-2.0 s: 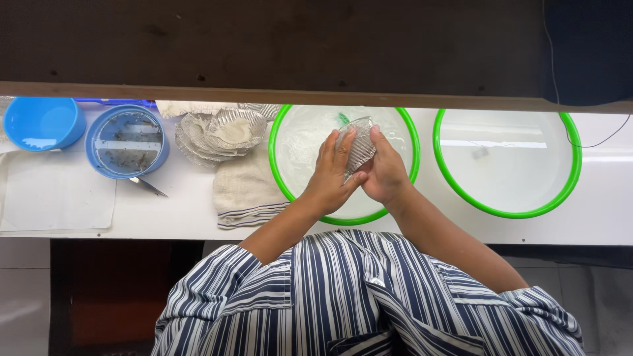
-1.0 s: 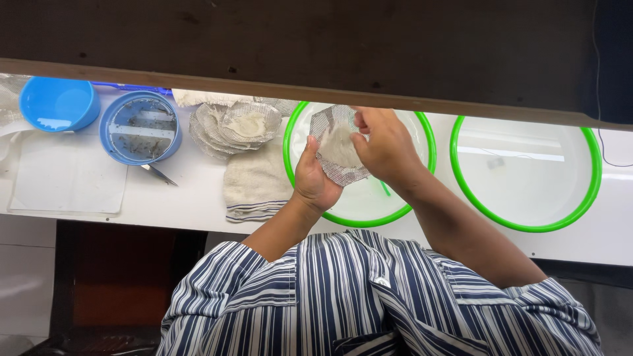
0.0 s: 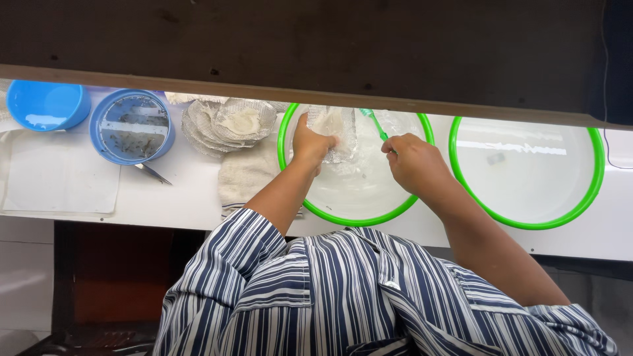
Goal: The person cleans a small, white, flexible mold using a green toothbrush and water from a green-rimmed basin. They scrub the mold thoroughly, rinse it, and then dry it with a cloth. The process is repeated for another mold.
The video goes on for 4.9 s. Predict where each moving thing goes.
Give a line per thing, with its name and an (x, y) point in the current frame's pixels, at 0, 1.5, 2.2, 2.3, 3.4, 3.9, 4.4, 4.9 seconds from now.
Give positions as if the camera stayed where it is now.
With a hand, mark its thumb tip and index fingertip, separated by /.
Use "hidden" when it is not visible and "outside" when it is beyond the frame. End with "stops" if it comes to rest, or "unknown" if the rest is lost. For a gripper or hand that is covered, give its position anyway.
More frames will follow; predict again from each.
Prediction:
silver wire mesh mold: (332, 133) (336, 133) (338, 134) (339, 133) (353, 138) (347, 136) stops
white fibrous bird's nest piece: (332, 128) (337, 132) (339, 132) (343, 130) (354, 147) (350, 141) stops
green toothbrush: (382, 133) (375, 137) (384, 144) (381, 154) (376, 142) (384, 128) (377, 128) (374, 141)
left hand: (336, 145)/(312, 116) (338, 145)/(318, 116) (338, 148)/(320, 116) (336, 148)/(320, 115) (336, 142)/(337, 126) (338, 132)/(321, 123) (335, 135)/(318, 122) (335, 139)/(318, 121)
right hand: (393, 154)/(391, 150) (407, 149)/(385, 140) (411, 157)/(389, 145) (409, 165)/(387, 154) (398, 160)/(384, 147) (409, 148)/(394, 135) (405, 150)/(391, 134) (398, 157)/(384, 147)

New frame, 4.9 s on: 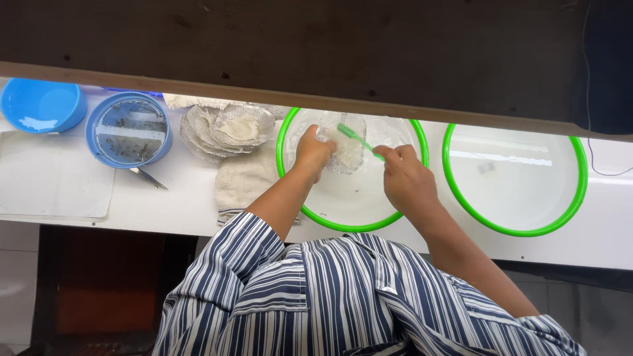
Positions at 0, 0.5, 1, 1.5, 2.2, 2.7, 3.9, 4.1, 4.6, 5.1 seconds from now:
green toothbrush: (369, 147) (371, 148) (370, 151) (377, 138) (377, 137) (368, 141) (374, 150) stops
left hand: (331, 145)/(314, 128) (331, 146)/(314, 128) (334, 150)/(322, 129) (331, 150)/(319, 129) (337, 141)/(317, 130) (333, 141)/(315, 131) (331, 155)/(325, 127) stops
right hand: (392, 163)/(379, 153) (395, 163)/(382, 152) (394, 166)/(381, 155) (397, 158)/(387, 142) (394, 158)/(387, 142) (390, 159)/(380, 146) (395, 171)/(386, 154) (398, 170)/(387, 157) stops

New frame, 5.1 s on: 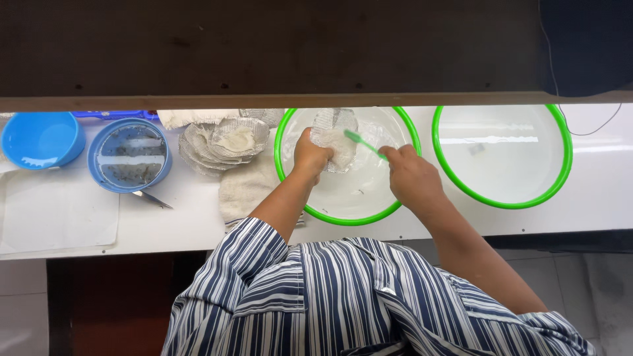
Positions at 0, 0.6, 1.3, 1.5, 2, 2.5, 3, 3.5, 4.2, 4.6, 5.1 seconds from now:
silver wire mesh mold: (334, 139) (335, 137) (346, 142) (344, 143) (467, 130) (471, 138) (471, 135) (472, 139) (455, 130) (449, 135) (458, 142)
white fibrous bird's nest piece: (338, 147) (338, 146) (349, 152) (348, 153) (470, 135) (473, 144) (475, 143) (474, 143) (457, 139) (449, 144) (457, 151)
green toothbrush: (373, 148) (374, 149) (365, 122) (400, 126) (579, 144) (542, 147) (530, 151) (524, 147) (569, 178) (593, 179) (626, 179)
left hand: (332, 155)/(322, 132) (332, 155)/(321, 133) (350, 159)/(332, 137) (351, 161)/(333, 140) (471, 142)/(443, 115) (475, 151)/(446, 125) (475, 145)/(445, 123) (480, 146)/(445, 126) (446, 125)/(436, 117) (431, 129)/(428, 119) (436, 133)/(439, 127)
right hand: (395, 164)/(386, 152) (391, 167)/(387, 153) (362, 140)/(370, 129) (396, 151)/(406, 122) (555, 170)/(568, 149) (529, 174)/(530, 156) (522, 177)/(523, 161) (517, 171)/(515, 156) (562, 206)/(565, 192) (576, 209)/(581, 195) (606, 215)/(607, 198)

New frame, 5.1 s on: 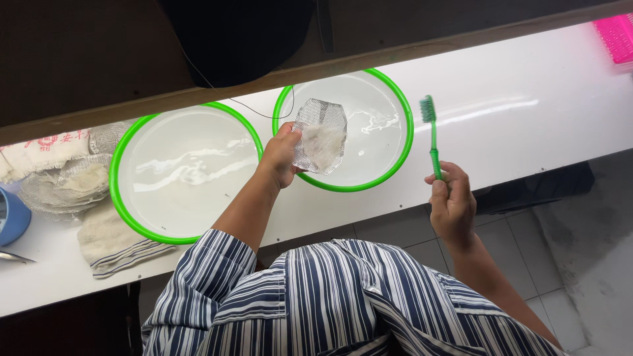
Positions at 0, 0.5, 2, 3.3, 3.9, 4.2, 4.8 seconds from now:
silver wire mesh mold: (320, 135) (324, 141) (73, 204) (90, 230) (113, 244) (137, 237) (97, 240)
white fibrous bird's nest piece: (322, 144) (325, 150) (9, 233) (46, 248) (35, 264) (29, 272) (18, 287)
green toothbrush: (433, 146) (427, 153) (407, 190) stops
cream cloth with dark stripes: (113, 243) (113, 243) (113, 243) (113, 243) (129, 242) (129, 243) (122, 250)
left hand: (293, 131)/(301, 124) (298, 131)/(306, 127) (139, 257)/(143, 235) (140, 273)/(139, 257) (120, 265)/(114, 255) (117, 269)/(110, 259) (115, 276)/(106, 274)
right hand: (442, 182)/(440, 165) (428, 177)/(433, 164) (146, 183)/(123, 180) (156, 206)/(135, 201) (146, 233)/(167, 213) (173, 230)/(182, 229) (135, 214)/(145, 209)

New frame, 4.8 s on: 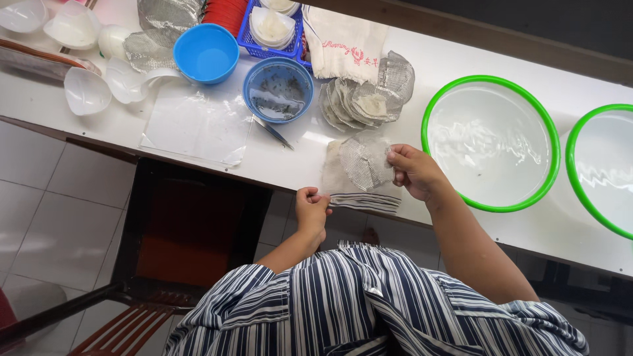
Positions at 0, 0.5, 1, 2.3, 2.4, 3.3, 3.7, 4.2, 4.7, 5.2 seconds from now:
silver wire mesh mold: (367, 162) (356, 147) (310, 156) (321, 157) stops
cream cloth with dark stripes: (360, 179) (356, 185) (352, 185) (366, 180) (368, 179) (512, 168) (544, 146) (534, 139) (569, 121) (392, 179)
left hand: (328, 197)/(317, 191) (326, 207)/(316, 199) (327, 206)/(319, 197) (353, 192)/(360, 189) (351, 193)/(345, 180) (462, 168)/(484, 176) (527, 164)/(515, 162) (534, 132)/(519, 128) (558, 110)/(526, 92) (401, 182)/(376, 170)
right hand: (388, 155)/(388, 153) (378, 155)/(380, 150) (339, 164)/(331, 154) (373, 179)/(369, 175) (375, 179)/(371, 175) (545, 133)/(474, 81) (485, 119)/(487, 109) (481, 87)/(489, 84) (484, 65)/(509, 28) (391, 173)/(386, 153)

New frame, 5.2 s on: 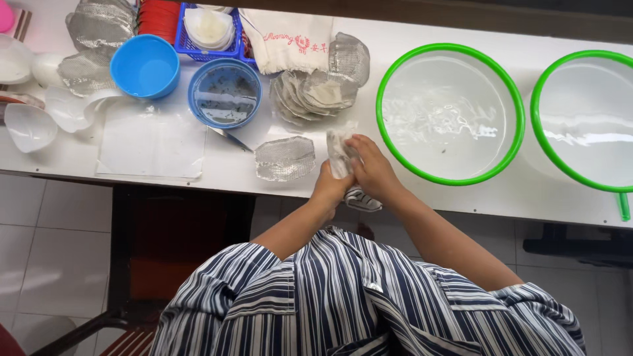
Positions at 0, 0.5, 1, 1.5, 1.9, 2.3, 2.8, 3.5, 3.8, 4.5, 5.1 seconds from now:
silver wire mesh mold: (285, 158) (285, 158) (285, 158) (285, 158) (285, 158) (273, 157) (255, 159) (302, 174) (256, 167) (262, 158) (277, 143)
white fibrous bird's nest piece: hidden hidden (355, 160) (378, 162) (372, 164) (360, 164) (348, 153) (300, 170) (253, 164) (260, 155) (276, 142)
cream cloth with dark stripes: (346, 170) (336, 165) (343, 172) (362, 164) (348, 166) (325, 178) (325, 178) (325, 178) (325, 178) (345, 163) (336, 165)
left hand: (365, 169)/(341, 160) (332, 180)/(334, 165) (322, 183)/(322, 169) (355, 166)/(355, 150) (333, 164)/(331, 143) (264, 171)/(240, 151) (228, 168)/(223, 153) (272, 178)/(270, 163) (235, 182)/(224, 169) (237, 166)/(231, 154) (244, 155)/(247, 137)
right hand: (355, 161)/(347, 142) (345, 191)/(346, 169) (373, 191)/(373, 181) (388, 158)/(378, 142) (381, 167)/(374, 150) (375, 164)/(361, 147) (371, 149)/(351, 135) (342, 151)/(337, 134) (349, 141)/(346, 127) (354, 165)/(353, 152) (346, 150)/(335, 147)

